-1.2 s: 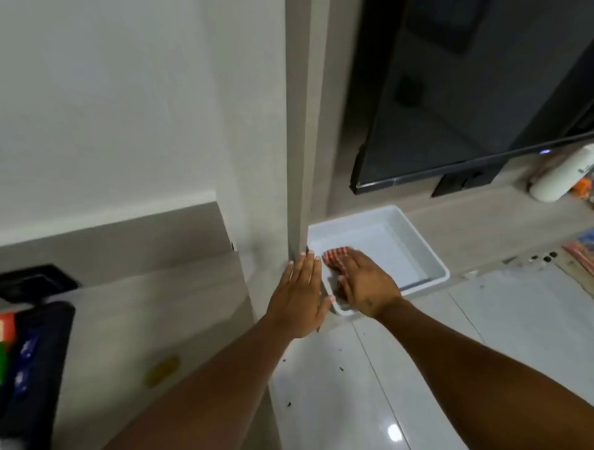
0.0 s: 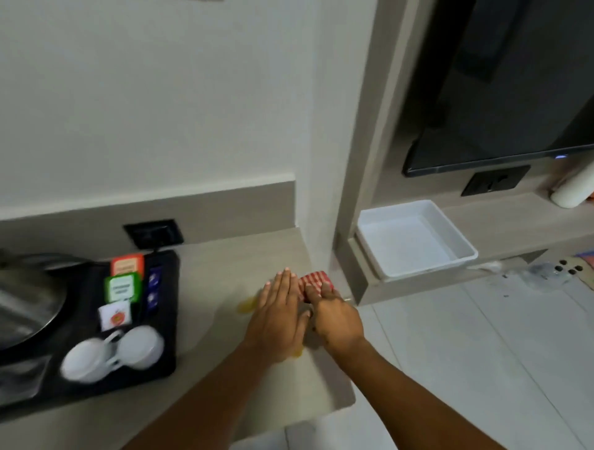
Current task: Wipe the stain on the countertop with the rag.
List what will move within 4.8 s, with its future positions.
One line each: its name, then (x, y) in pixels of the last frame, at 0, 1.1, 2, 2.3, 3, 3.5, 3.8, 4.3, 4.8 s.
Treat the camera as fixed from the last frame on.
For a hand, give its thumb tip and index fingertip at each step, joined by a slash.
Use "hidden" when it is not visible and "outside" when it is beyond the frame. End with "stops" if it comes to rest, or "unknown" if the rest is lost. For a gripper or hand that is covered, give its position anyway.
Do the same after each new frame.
red and white checked rag: (316, 282) (286, 313) (226, 264) (229, 257) (208, 280) (248, 273) (258, 333) (216, 341) (223, 342)
left hand: (305, 310)/(294, 281) (215, 410)/(198, 365) (216, 412)/(198, 364) (217, 409)/(196, 362) (216, 412)/(197, 363) (217, 410)/(197, 362) (211, 417)/(190, 370) (206, 427)/(186, 377) (205, 426)/(186, 377)
right hand: (310, 314)/(307, 281) (265, 346)/(285, 307) (226, 285)/(227, 261) (225, 274)/(228, 253) (208, 299)/(202, 283) (242, 292)/(244, 272) (262, 369)/(251, 336) (206, 385)/(203, 348) (207, 378)/(218, 340)

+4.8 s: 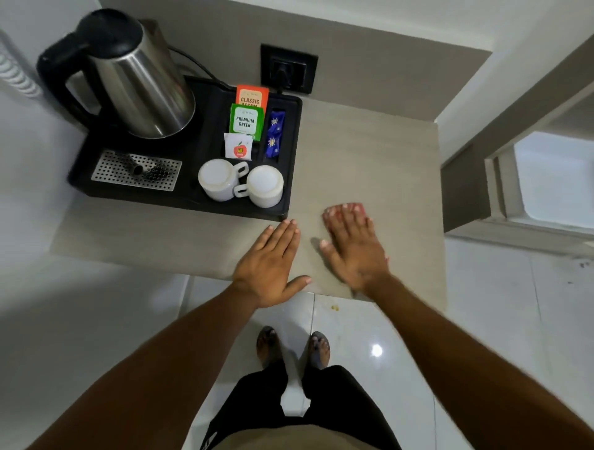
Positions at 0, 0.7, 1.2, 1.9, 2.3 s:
red and white checked rag: (343, 212) (353, 247) (387, 196) (346, 147) (388, 226)
left hand: (309, 274)/(295, 229) (310, 275)/(296, 229) (322, 271)/(309, 221) stops
right hand: (324, 239)/(334, 209) (324, 270)/(342, 241) (360, 214)/(375, 189) (327, 167)/(332, 147) (371, 248)/(378, 221)

